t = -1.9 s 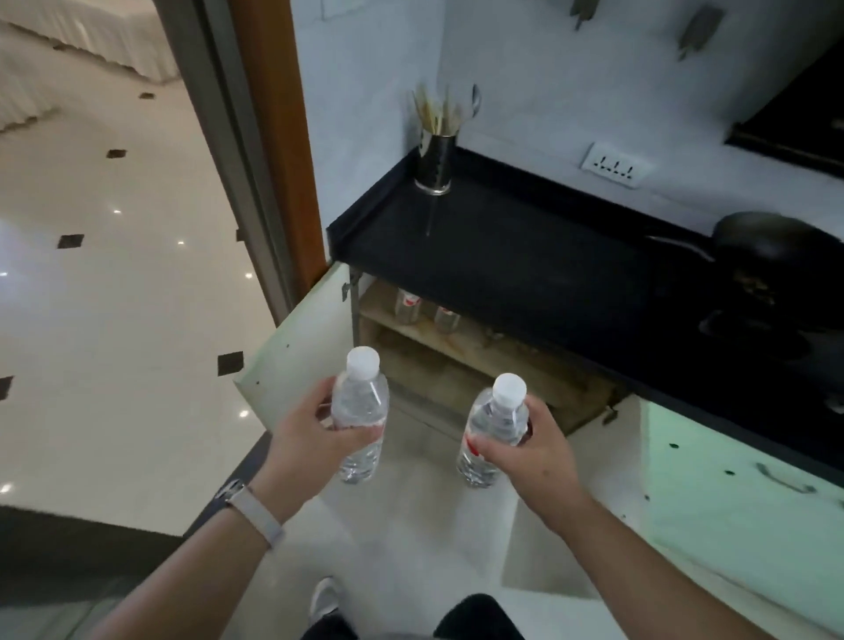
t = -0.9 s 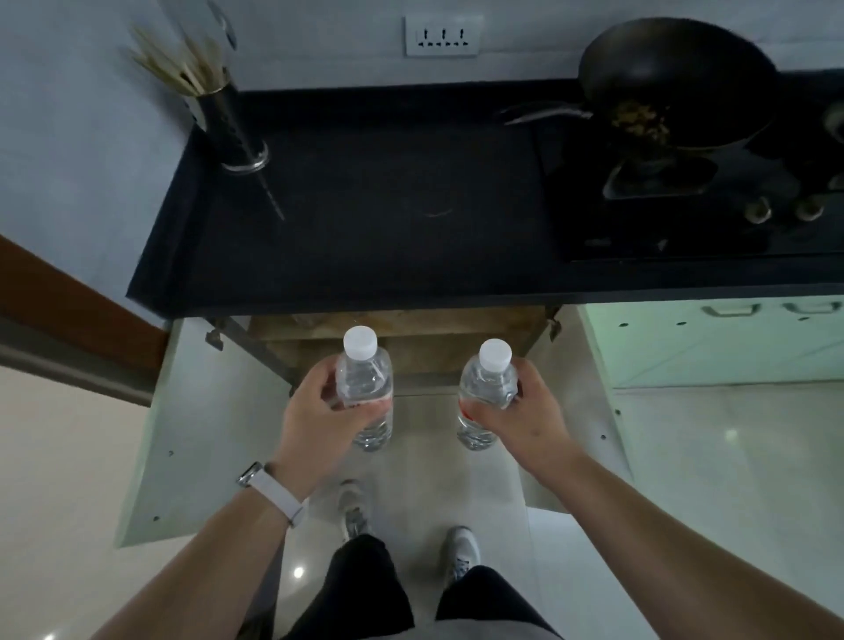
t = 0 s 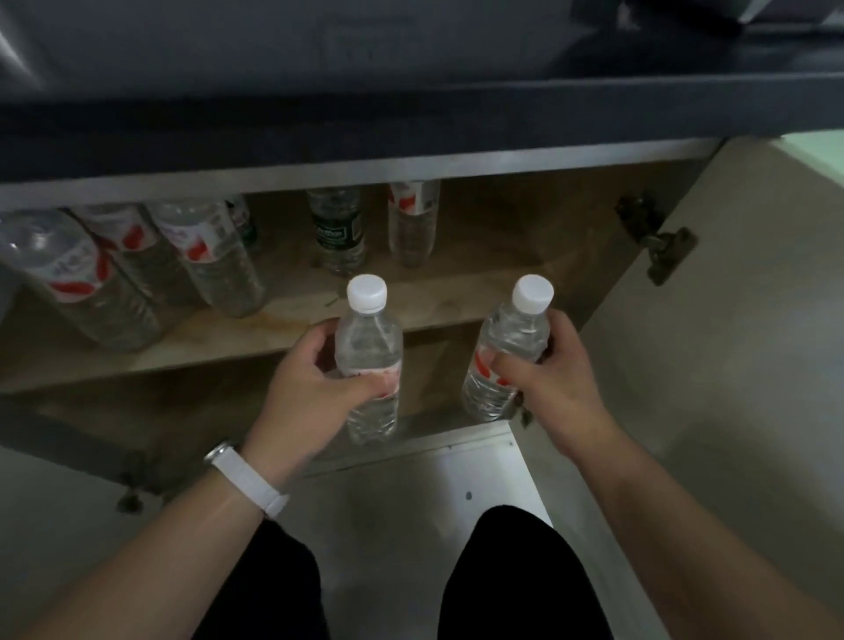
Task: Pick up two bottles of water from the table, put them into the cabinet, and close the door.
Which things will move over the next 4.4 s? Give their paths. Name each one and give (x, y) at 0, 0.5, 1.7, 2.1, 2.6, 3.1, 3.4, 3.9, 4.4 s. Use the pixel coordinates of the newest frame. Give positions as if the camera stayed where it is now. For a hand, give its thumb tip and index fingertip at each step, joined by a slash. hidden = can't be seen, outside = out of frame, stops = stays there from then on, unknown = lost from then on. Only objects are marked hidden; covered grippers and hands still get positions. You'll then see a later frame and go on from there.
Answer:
red-label water bottle: (369, 360) (427, 281) (426, 243) (436, 237) (473, 203) (472, 191) (477, 198) stops
red-label water bottle: (506, 350) (526, 287) (506, 230) (514, 228) (536, 200) (527, 190) (529, 194) (530, 202) (530, 202)
red-label water bottle: (413, 222) (413, 222) (413, 222) (413, 222) (413, 222) (413, 222) (413, 222) (413, 222) (406, 200)
dark-green-label water bottle: (338, 230) (338, 230) (338, 230) (338, 230) (338, 230) (338, 230) (338, 230) (338, 230) (334, 206)
left hand: (400, 380)/(365, 324) (450, 294)/(428, 245) (453, 292)/(421, 251) (459, 292)/(431, 262) (491, 241)/(465, 216) (489, 230)/(459, 206) (491, 239)/(471, 211) (365, 266)/(359, 254) (361, 240)/(320, 212)
right hand: (483, 359)/(514, 316) (507, 289)/(540, 251) (467, 280)/(522, 239) (470, 276)/(520, 243) (499, 231)/(532, 210) (495, 228)/(529, 198) (497, 233)/(534, 202) (451, 258)/(476, 232) (380, 241)/(423, 200)

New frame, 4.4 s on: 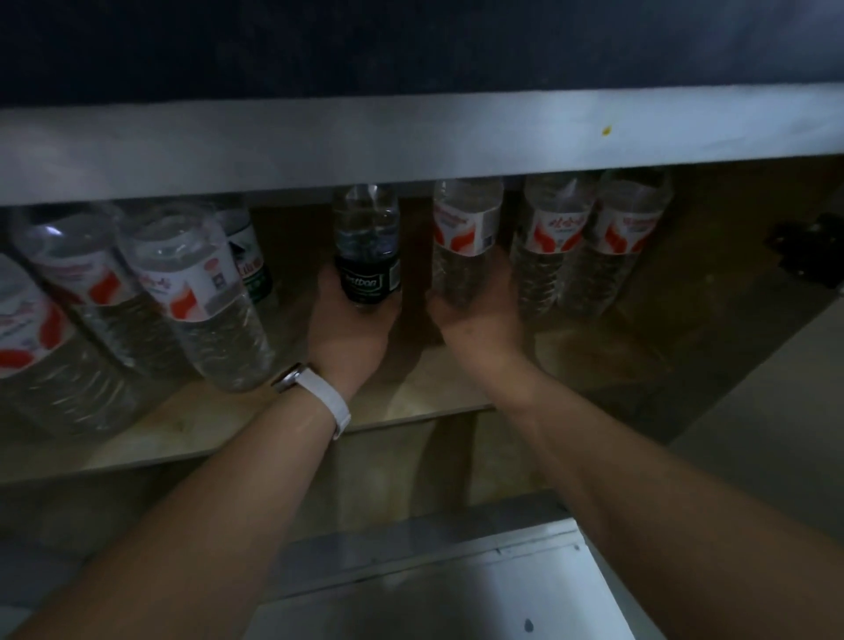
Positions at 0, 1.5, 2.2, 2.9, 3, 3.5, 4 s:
dark-green-label water bottle: (368, 248) (402, 244) stops
green-capped water bottle: (241, 253) (241, 253) (241, 253) (224, 230) (220, 231) (286, 241) (319, 247)
red-label water bottle: (200, 293) (200, 293) (193, 286) (165, 278) (160, 277) (184, 266) (216, 243)
left hand: (401, 292)/(349, 257) (425, 300)/(376, 263) (241, 337)/(176, 301) (219, 334)/(167, 312) (218, 333)/(164, 314) (223, 319)/(184, 306) (262, 303)/(213, 300)
right hand: (424, 292)/(478, 242) (427, 286)/(472, 241) (297, 323)/(319, 280) (214, 302)/(237, 263) (207, 296)/(222, 267) (268, 306)/(306, 269) (298, 315)/(333, 281)

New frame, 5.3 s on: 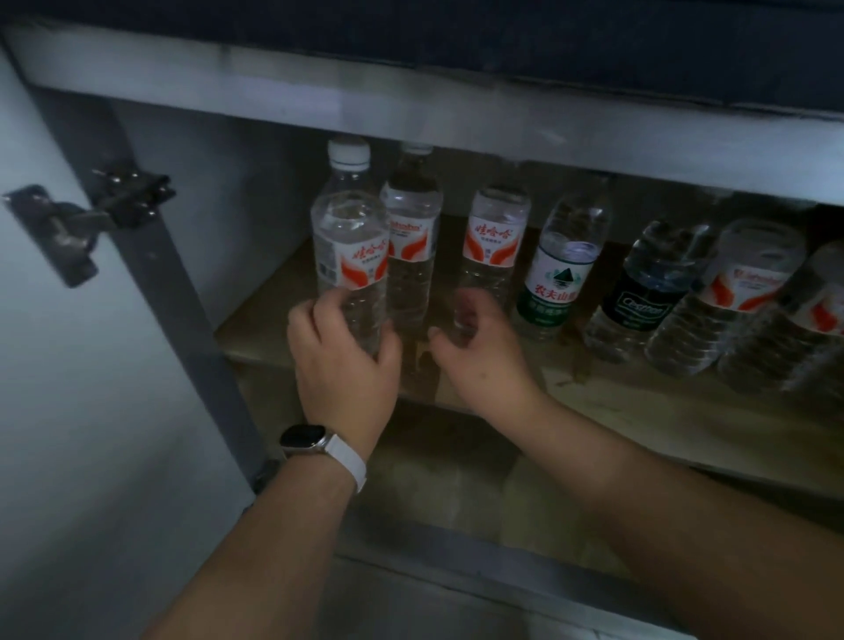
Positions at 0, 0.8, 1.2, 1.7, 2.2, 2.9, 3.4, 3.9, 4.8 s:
red-label water bottle: (410, 238) (413, 226) (417, 221) (413, 221) (430, 244) (430, 244) hidden hidden hidden
red-label water bottle: (352, 251) (336, 225) (338, 214) (337, 211) (360, 236) (360, 236) hidden hidden hidden
pale green cabinet door: (92, 396) (92, 396) (92, 396) (92, 396) (92, 396) (92, 396) (92, 396) (92, 396) outside
left hand: (393, 328)/(347, 294) (367, 286)/(322, 263) (369, 273)/(331, 240) (369, 268)/(352, 246) (377, 373)/(369, 327) (475, 478)/(477, 420) unknown
right hand: (427, 329)/(451, 283) (374, 286)/(407, 265) (379, 280)/(416, 263) (377, 281)/(416, 260) (422, 363)/(432, 335) (571, 473)/(567, 434) unknown

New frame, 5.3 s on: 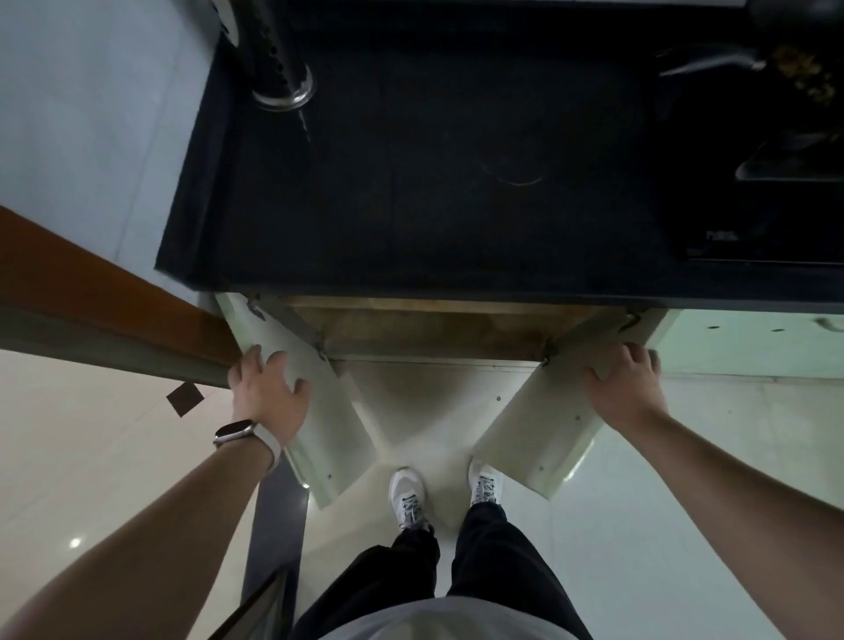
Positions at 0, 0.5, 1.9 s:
pale green cabinet door: (301, 402) (312, 392) (333, 310)
pale green cabinet door: (578, 402) (572, 390) (567, 316)
left hand: (299, 382)/(282, 356) (348, 487)/(332, 424) (422, 307)/(427, 261)
right hand: (593, 370)/(606, 352) (556, 462)/(546, 415) (475, 303)/(474, 259)

